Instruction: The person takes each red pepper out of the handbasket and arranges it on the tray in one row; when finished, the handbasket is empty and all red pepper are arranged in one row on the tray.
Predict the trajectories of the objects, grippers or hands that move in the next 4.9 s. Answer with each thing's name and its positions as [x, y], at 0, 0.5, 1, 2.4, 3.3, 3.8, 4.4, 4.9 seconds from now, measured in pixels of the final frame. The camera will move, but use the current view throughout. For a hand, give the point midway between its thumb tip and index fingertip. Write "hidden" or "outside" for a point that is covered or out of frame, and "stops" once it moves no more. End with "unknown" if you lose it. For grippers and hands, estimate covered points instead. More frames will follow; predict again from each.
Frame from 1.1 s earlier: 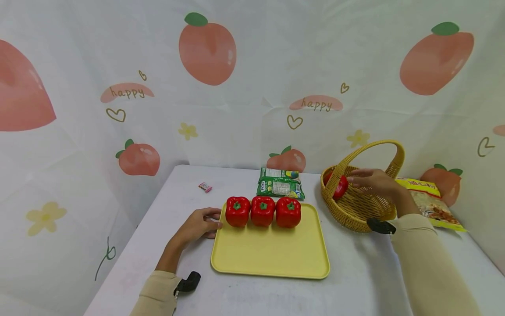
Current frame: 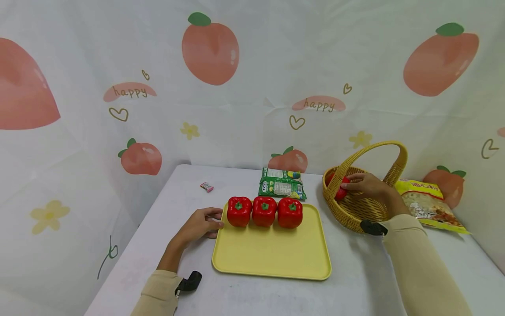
red bell pepper: [339, 185] [344, 186] [352, 184] [360, 196] [333, 203] [327, 206] [322, 209] [317, 213]
right hand: [343, 185] [347, 182] [358, 179] [365, 192] [337, 203] [330, 206] [324, 210] [319, 213]

